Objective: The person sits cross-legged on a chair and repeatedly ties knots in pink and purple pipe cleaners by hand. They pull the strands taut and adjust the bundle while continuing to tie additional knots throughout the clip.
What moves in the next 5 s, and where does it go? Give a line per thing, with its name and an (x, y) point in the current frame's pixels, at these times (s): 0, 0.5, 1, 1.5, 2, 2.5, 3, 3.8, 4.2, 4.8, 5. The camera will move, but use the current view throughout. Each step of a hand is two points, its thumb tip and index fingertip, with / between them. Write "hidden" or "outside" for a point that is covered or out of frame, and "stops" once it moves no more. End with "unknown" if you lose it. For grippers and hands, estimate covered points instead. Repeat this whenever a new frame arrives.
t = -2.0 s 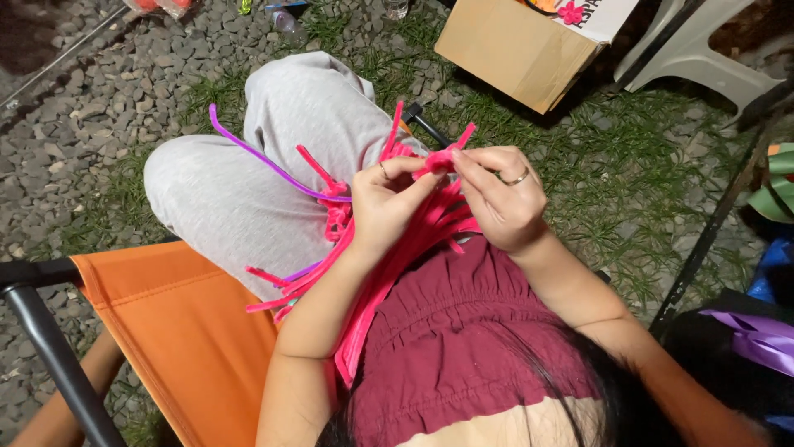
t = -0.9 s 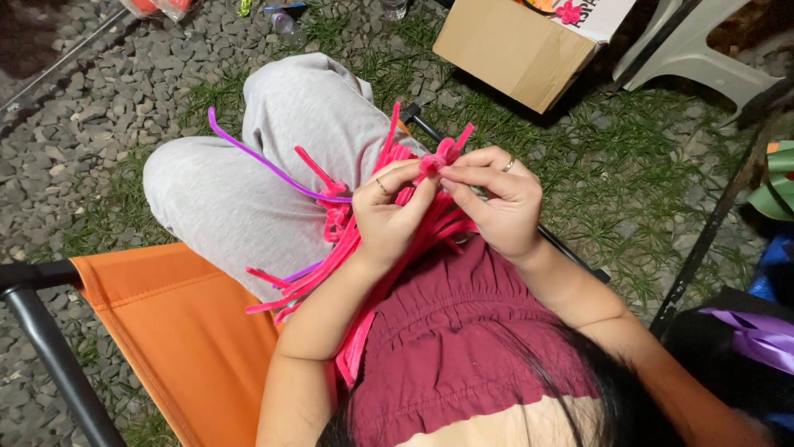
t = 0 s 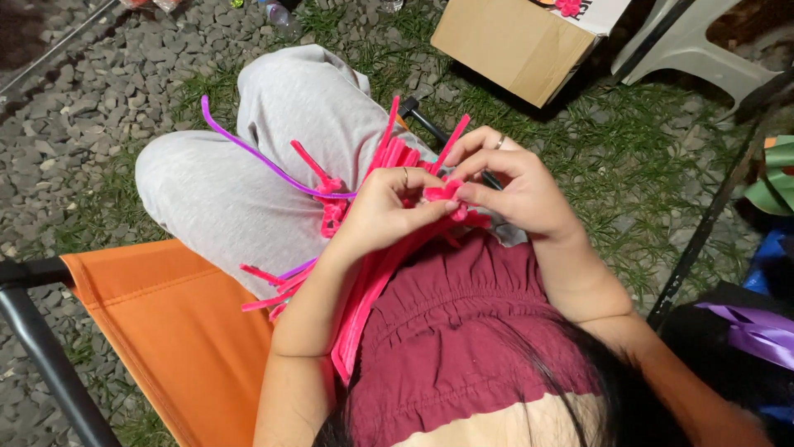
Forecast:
pink pipe cleaner flower: (447, 196) (459, 209) (454, 201) (449, 171) (471, 243) (435, 165) (446, 165) (466, 237) (451, 178) (446, 172) (444, 168)
left hand: (456, 210)/(458, 198) (459, 218)/(457, 213) (456, 211)/(450, 207) (442, 180)/(438, 178) (474, 252)/(472, 247) (442, 175)/(431, 175) (440, 174)/(438, 172) (471, 248)/(471, 241) (457, 191)/(453, 185) (451, 179)/(444, 175) (449, 178)/(443, 174)
right hand: (454, 192)/(450, 180) (497, 191)/(457, 177) (462, 193)/(463, 184) (459, 172)/(458, 171) (475, 230)/(476, 228) (477, 156)/(476, 158) (458, 169)/(459, 167) (467, 232)/(471, 230) (493, 145)/(473, 129) (458, 169)/(462, 167) (457, 171)/(455, 148)

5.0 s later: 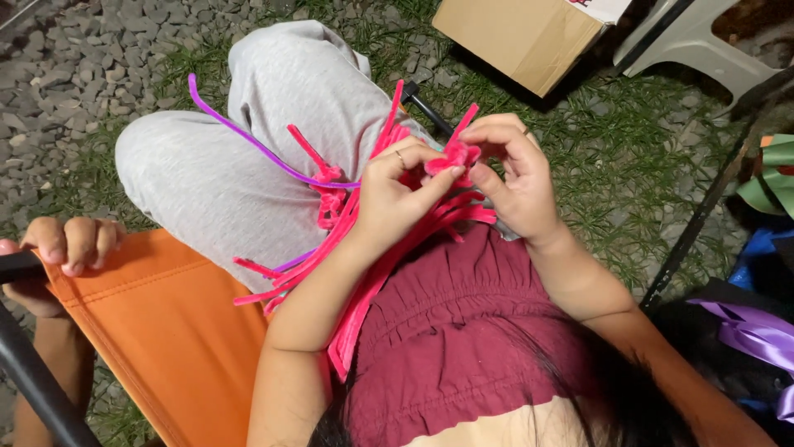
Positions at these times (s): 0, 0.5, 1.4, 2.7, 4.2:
pink pipe cleaner flower: (453, 159) (460, 189) (457, 162) (475, 248) (483, 226)
left hand: (458, 170)/(451, 165) (465, 198)/(458, 193) (453, 176)/(455, 150) (471, 252)/(478, 238) (479, 227)/(485, 217)
right hand: (468, 164)/(466, 138) (463, 179)/(461, 177) (461, 171)/(466, 160) (485, 237)/(488, 245) (500, 228)/(494, 214)

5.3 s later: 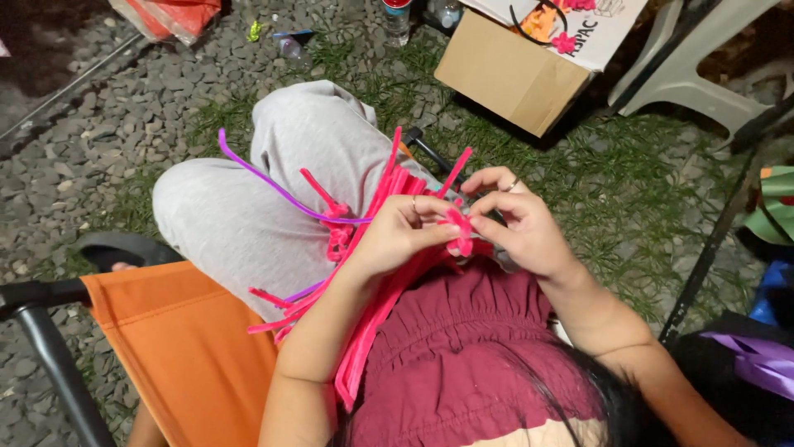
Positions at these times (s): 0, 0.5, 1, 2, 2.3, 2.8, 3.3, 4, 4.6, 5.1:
pink pipe cleaner flower: (459, 230) (448, 217) (456, 224) (457, 212) (454, 215) (461, 205) (459, 215) (460, 219) (385, 213) (351, 201)
left hand: (458, 231)/(462, 220) (445, 216)/(458, 207) (456, 224)/(460, 214) (458, 218)/(460, 206) (453, 221)/(453, 209) (464, 218)/(459, 194) (461, 225)/(462, 216) (457, 222)/(465, 225) (365, 179)/(378, 205) (359, 162)/(330, 210)
right hand: (469, 219)/(470, 219) (464, 232)/(465, 222) (474, 213)/(472, 208) (462, 219)/(472, 217) (481, 222)/(472, 202) (476, 206)/(484, 206) (467, 216)/(474, 210) (459, 222)/(463, 212) (478, 185)/(456, 186) (412, 255)/(407, 238)

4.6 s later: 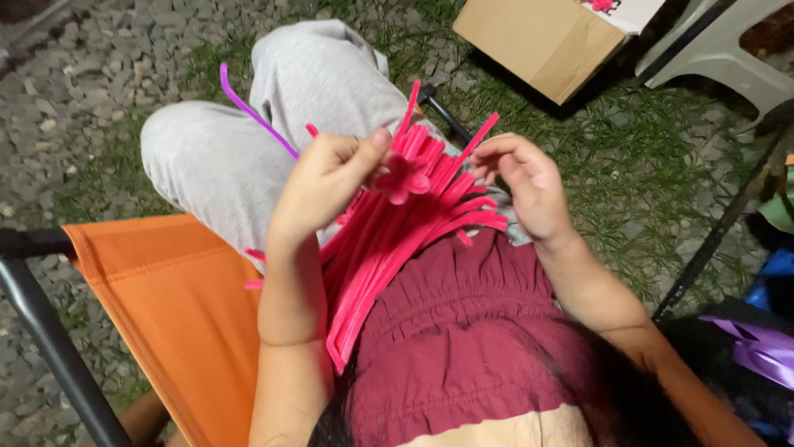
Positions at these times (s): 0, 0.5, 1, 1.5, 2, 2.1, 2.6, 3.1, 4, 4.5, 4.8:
pink pipe cleaner flower: (401, 178) (366, 161) (360, 140) hidden hidden hidden hidden hidden hidden hidden hidden
pink pipe cleaner: hidden hidden (388, 268) (383, 239) (462, 178) (465, 157) (465, 110) (494, 99) (425, 85) (375, 175) (380, 168)
left hand: (382, 138)/(393, 168) (379, 117)/(342, 169) (378, 162)/(356, 147) (335, 156)/(320, 135) (424, 220)/(412, 212) (397, 204)/(372, 217) (332, 138)/(345, 154) (399, 136)/(410, 121) (359, 100)/(287, 61) (453, 175)/(469, 162) (460, 170)/(465, 160)
right hand: (504, 154)/(478, 154) (424, 225)/(420, 206) (443, 239)/(446, 219) (474, 217)/(469, 210) (558, 152)/(568, 152) (588, 132)/(595, 129) (604, 145)/(596, 127) (562, 153)/(553, 152) (507, 143)/(507, 136) (495, 172)/(485, 168) (498, 163)/(492, 158)

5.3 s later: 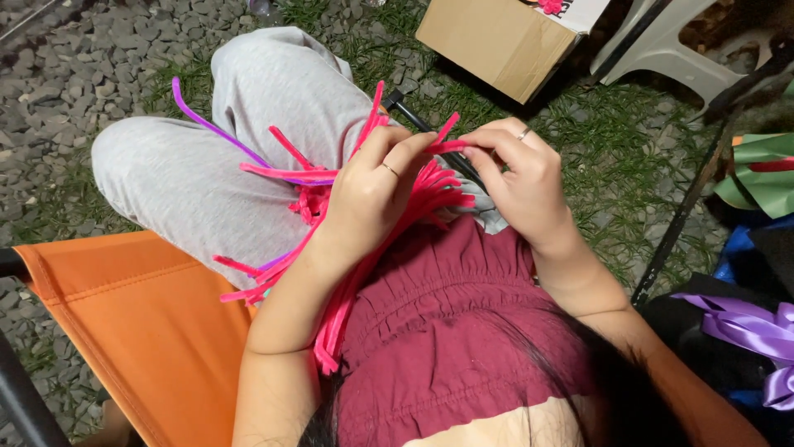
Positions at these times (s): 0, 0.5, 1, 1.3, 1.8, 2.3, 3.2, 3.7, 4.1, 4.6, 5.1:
pink pipe cleaner: (354, 171) (374, 172) (378, 174) (388, 177) (387, 179) (387, 183) (402, 216) (403, 201) (391, 196) (396, 208) (400, 202)
left hand: (423, 151)/(434, 137) (431, 161)/(439, 153) (438, 164)/(449, 156) (440, 175)/(449, 164) (453, 181)/(453, 151) (441, 172)/(447, 153) (463, 224)/(470, 219) (446, 204)/(444, 196) (436, 181)/(435, 179) (443, 197)/(440, 184) (444, 197)/(448, 186)
right hand: (466, 144)/(460, 139) (460, 166)/(456, 163) (462, 171)/(459, 169) (458, 173)/(461, 166) (451, 163)/(455, 159) (454, 162)/(454, 161) (482, 225)/(476, 223) (473, 180)/(465, 174) (459, 162)/(455, 162) (441, 166)/(450, 171) (458, 170)/(464, 176)

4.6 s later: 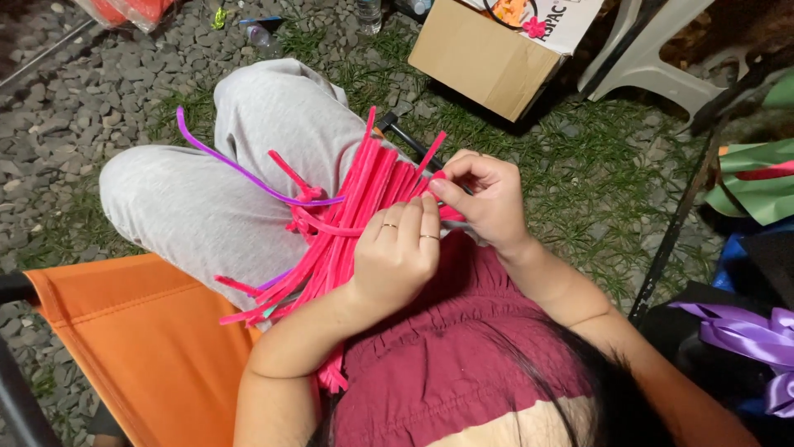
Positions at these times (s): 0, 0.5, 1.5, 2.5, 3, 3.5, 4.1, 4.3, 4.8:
pink pipe cleaner: (387, 223) (390, 218) (445, 270) (374, 183) (406, 201) (400, 171) (450, 138) (446, 136) (431, 151)
left hand: (430, 212)/(428, 200) (430, 211)/(434, 202) (457, 241)/(461, 235) (378, 187)/(371, 180) (402, 203)/(408, 201) (386, 174)/(391, 166) (401, 178)/(399, 171) (399, 171)/(400, 171) (386, 171)/(395, 172)
right hand: (429, 182)/(438, 187) (444, 186)/(451, 191) (460, 236)/(465, 230) (397, 181)/(387, 175) (401, 203)/(401, 193) (408, 173)/(398, 164) (428, 137)/(435, 135) (429, 133)/(432, 134) (436, 160)/(427, 147)

